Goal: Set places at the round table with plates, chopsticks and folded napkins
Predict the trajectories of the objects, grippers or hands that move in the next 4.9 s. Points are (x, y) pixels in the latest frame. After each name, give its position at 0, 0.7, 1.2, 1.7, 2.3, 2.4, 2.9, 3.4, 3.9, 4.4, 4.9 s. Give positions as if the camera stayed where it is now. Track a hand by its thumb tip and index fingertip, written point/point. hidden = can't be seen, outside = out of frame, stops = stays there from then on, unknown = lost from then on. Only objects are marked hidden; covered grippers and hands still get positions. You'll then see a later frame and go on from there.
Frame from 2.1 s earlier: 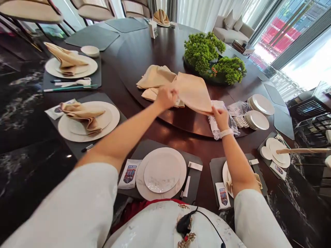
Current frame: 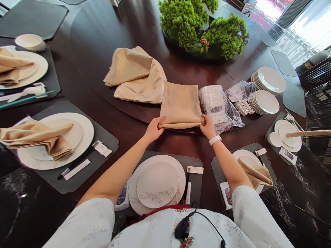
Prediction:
beige cloth napkin: (181, 107) (181, 114) (181, 117) (181, 113) (180, 118) (180, 118) (181, 116) (180, 115) (175, 126) (177, 127) (173, 123)
left hand: (163, 128)/(164, 117) (165, 131)/(161, 127) (167, 132)/(159, 119) (162, 125)/(165, 118) (164, 127)/(162, 124) (164, 122)/(161, 118) (167, 121)/(169, 123) (166, 123)/(168, 120) (174, 110)/(174, 104) (179, 124)/(183, 120) (185, 125)/(188, 116)
right hand: (201, 125)/(200, 117) (200, 130)/(201, 129) (201, 127)/(202, 124) (203, 126)/(200, 121) (199, 129)/(200, 127) (199, 125)/(200, 122) (195, 128)/(193, 126) (196, 122)/(193, 120) (191, 140)/(184, 133) (190, 131)/(188, 128) (183, 116)/(185, 120)

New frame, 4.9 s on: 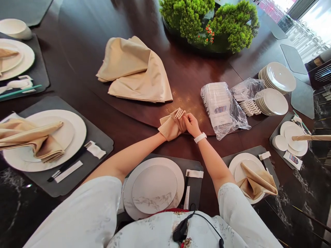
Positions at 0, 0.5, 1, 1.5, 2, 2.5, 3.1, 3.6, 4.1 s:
beige cloth napkin: (172, 124) (175, 124) (179, 127) (174, 110) (180, 122) (185, 120) (184, 119) (171, 162) (161, 185)
left hand: (185, 126)/(189, 116) (186, 126)/(189, 122) (179, 120)/(178, 118) (173, 113)/(171, 111) (177, 133)/(180, 133) (182, 119)/(178, 120) (180, 117)/(178, 117) (167, 140)/(172, 140) (149, 173)/(153, 173)
right hand: (183, 117)/(185, 121) (186, 118)/(188, 121) (182, 120)/(177, 114) (185, 113)/(183, 110) (185, 131)/(184, 124) (189, 114)/(189, 118) (188, 131)/(184, 127) (177, 170)/(176, 162) (162, 195)/(166, 187)

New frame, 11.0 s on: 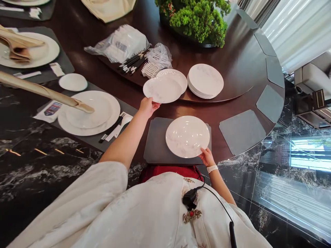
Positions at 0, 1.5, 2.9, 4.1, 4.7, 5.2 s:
large white plate: (188, 136) (179, 140) stops
small white plate: (162, 90) (178, 138) (180, 141) stops
large white plate: (205, 79) (205, 79) (205, 79) (202, 83) (208, 87) (247, 122)
small white plate: (173, 81) (173, 81) (173, 81) (169, 81) (171, 80) (198, 104)
left hand: (154, 98)/(155, 97) (183, 150)/(183, 151) unknown
right hand: (199, 147)/(200, 147) (190, 149)/(192, 150) (196, 139)/(200, 141) (215, 92)/(217, 95) (216, 101)/(218, 99) (252, 136)/(253, 135)

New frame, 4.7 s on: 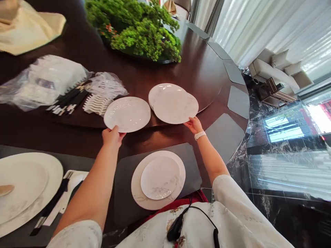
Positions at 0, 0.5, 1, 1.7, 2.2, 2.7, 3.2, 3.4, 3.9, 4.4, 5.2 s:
large white plate: (176, 106) (229, 130) (229, 136) (228, 137) (232, 140) (225, 136) stops
small white plate: (127, 114) (162, 139) (205, 152) (226, 140) (230, 141) (225, 136) stops
left hand: (120, 126)/(119, 126) (151, 159)/(153, 155) (196, 164)/(195, 161) (223, 150)/(221, 147) (222, 143)/(219, 144) (217, 141)/(215, 139) (219, 142)/(214, 142) (218, 143)/(216, 143) (198, 143)/(194, 145) (120, 141)/(118, 141) (117, 114)/(113, 115)
right hand: (189, 118)/(191, 116) (234, 141)/(234, 139) (235, 145)/(234, 144) (231, 144)/(232, 148) (239, 143)/(236, 141) (233, 139)/(231, 138) (232, 138)/(230, 137) (232, 138)/(230, 137) (217, 133)/(215, 129) (172, 128)/(166, 120) (185, 125)/(180, 118)

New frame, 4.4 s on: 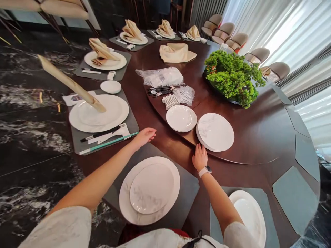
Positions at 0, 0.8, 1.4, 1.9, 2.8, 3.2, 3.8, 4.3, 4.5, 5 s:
white chopstick rest: hidden (171, 113) (204, 191) (187, 189) stops
white chopstick rest: hidden hidden hidden hidden (210, 186) (259, 205) (259, 202) (257, 199) (257, 199) (260, 200)
left hand: (158, 132)/(157, 131) (173, 114)/(171, 113) (200, 193)/(194, 189) (188, 188)/(183, 189) (185, 188)/(183, 189) (185, 188)/(183, 190) (180, 193)/(179, 194) (182, 199)/(181, 199) (186, 199)/(185, 199) (190, 148)/(188, 144)
right hand: (196, 154)/(197, 143) (208, 162)/(209, 152) (224, 166)/(227, 155) (225, 171)/(228, 166) (210, 185)/(210, 184) (258, 203)/(254, 200) (264, 201)/(260, 195) (263, 199)/(260, 196) (263, 199)/(260, 196) (268, 198)/(266, 197)

